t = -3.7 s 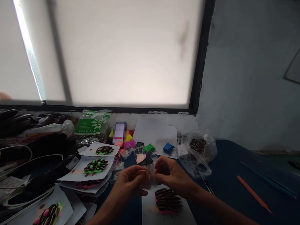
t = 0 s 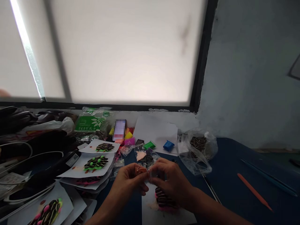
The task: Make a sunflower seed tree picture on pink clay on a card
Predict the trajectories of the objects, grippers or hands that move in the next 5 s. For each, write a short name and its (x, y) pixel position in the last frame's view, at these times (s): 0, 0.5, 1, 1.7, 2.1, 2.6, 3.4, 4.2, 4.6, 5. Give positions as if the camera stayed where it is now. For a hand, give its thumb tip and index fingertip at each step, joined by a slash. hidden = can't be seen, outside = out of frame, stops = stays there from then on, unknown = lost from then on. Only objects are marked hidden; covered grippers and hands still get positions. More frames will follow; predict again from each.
left hand: (153, 171)/(146, 175) (155, 170)/(146, 176) (148, 168)/(141, 168) (148, 180)/(144, 187) (137, 193)/(145, 188) (137, 191)/(145, 186) (137, 191)/(145, 186) (136, 192)/(145, 186) (140, 191)/(145, 187) (148, 172)/(149, 166)
right hand: (150, 180)/(149, 180) (152, 178)/(148, 182) (157, 164)/(153, 166) (145, 181)/(156, 192) (152, 190)/(146, 196) (150, 201)/(148, 202) (150, 197)/(150, 202) (157, 213)/(152, 213) (157, 194)/(155, 201) (150, 176)/(149, 186)

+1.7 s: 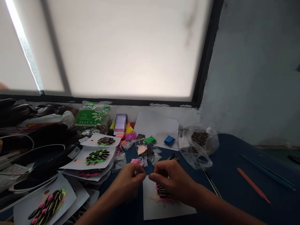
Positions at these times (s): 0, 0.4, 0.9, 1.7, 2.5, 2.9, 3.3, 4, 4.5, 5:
small clear bag of orange-brown clay: hidden hidden hidden hidden hidden hidden (145, 169) (150, 174) (149, 173) (151, 175)
left hand: (149, 173)/(145, 180) (138, 185)/(147, 181) (139, 184)/(146, 179) (138, 183)/(146, 178) (137, 184)/(146, 179) (142, 183)/(146, 179) (150, 166)/(151, 160) (159, 164)/(155, 176) (157, 163)/(154, 173) (162, 165)/(159, 183)
right hand: (147, 175)/(157, 185) (153, 183)/(147, 188) (151, 193)/(149, 194) (151, 189)/(151, 194) (158, 204)/(153, 204) (159, 187)/(156, 192) (152, 169)/(151, 179) (154, 170)/(160, 170) (153, 173)/(151, 174) (153, 175)/(151, 175)

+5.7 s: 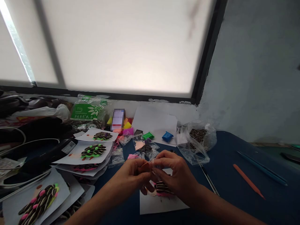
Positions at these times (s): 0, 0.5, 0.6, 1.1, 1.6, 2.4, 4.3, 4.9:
small clear bag of orange-brown clay: (148, 169) (135, 172) (128, 175) (138, 187) (140, 187) (153, 198) (155, 194) (154, 197)
left hand: (159, 175)/(154, 177) (140, 161)/(145, 162) (145, 156)/(146, 171) (161, 166)/(157, 174) (160, 164)/(156, 178) (169, 174)/(172, 185) (166, 174)/(167, 183) (166, 175)/(164, 192)
right hand: (152, 168)/(148, 172) (159, 162)/(157, 164) (156, 165)/(155, 161) (149, 167)/(155, 162) (156, 161)/(157, 161) (164, 189)/(168, 185) (166, 182)/(166, 186) (166, 185)/(164, 188)

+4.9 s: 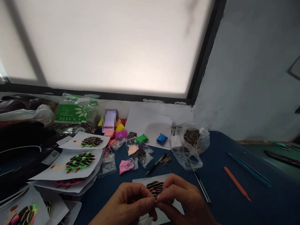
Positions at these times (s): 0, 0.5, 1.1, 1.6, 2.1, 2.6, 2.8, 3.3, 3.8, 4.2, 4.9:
small brown clay strip: (156, 201) hidden hidden hidden hidden hidden hidden hidden (154, 213) (155, 213) hidden
left hand: (158, 196)/(156, 211) (134, 218)/(141, 220) (134, 220)/(143, 221) (135, 220)/(143, 219) (135, 218)/(142, 219) (137, 223)/(152, 211) (136, 224)/(153, 216) outside/(152, 218) outside/(150, 218) outside (152, 193)/(154, 190)
right hand: (158, 201)/(157, 205) (166, 207)/(167, 222) (161, 206)/(162, 221) (157, 209)/(156, 216) (157, 212)/(155, 214) (158, 215)/(155, 216) (159, 213)/(155, 214) (162, 216)/(157, 220) (164, 215)/(157, 216) (163, 217)/outside outside

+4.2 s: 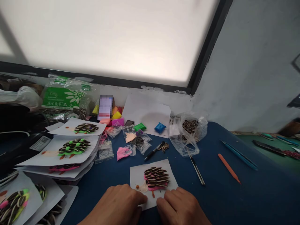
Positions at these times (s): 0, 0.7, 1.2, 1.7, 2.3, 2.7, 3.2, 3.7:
small clear bag of orange-brown clay: hidden (150, 203) (154, 198) (152, 195) (155, 193) (154, 194) (155, 197) (155, 201)
left hand: (134, 207)/(143, 211) (152, 177)/(153, 174) (157, 182)/(157, 178) (160, 204)/(156, 168) (159, 192)/(155, 178) (156, 205)/(154, 179) (161, 202)/(156, 185) (158, 201)/(155, 192)
right hand: (161, 198)/(163, 212) (156, 211)/(160, 219) (161, 194)/(163, 197) (162, 192)/(160, 198) (166, 191)/(156, 200) (160, 196)/(154, 197) (163, 195)/(148, 194) (163, 202)/(149, 193)

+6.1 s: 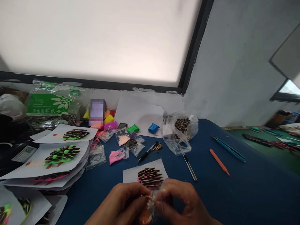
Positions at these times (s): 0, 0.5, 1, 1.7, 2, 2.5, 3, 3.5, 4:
small clear bag of orange-brown clay: (149, 207) (152, 210) (150, 205) (117, 168) stops
white card with sunflower seeds on pink clay: (148, 180) (148, 180) (148, 180) (148, 180) (148, 180) (148, 188) (149, 186) (147, 185) (149, 193)
right hand: (155, 202)/(155, 211) (154, 208)/(155, 217) (156, 207)/(159, 217) (164, 179)/(152, 186) unknown

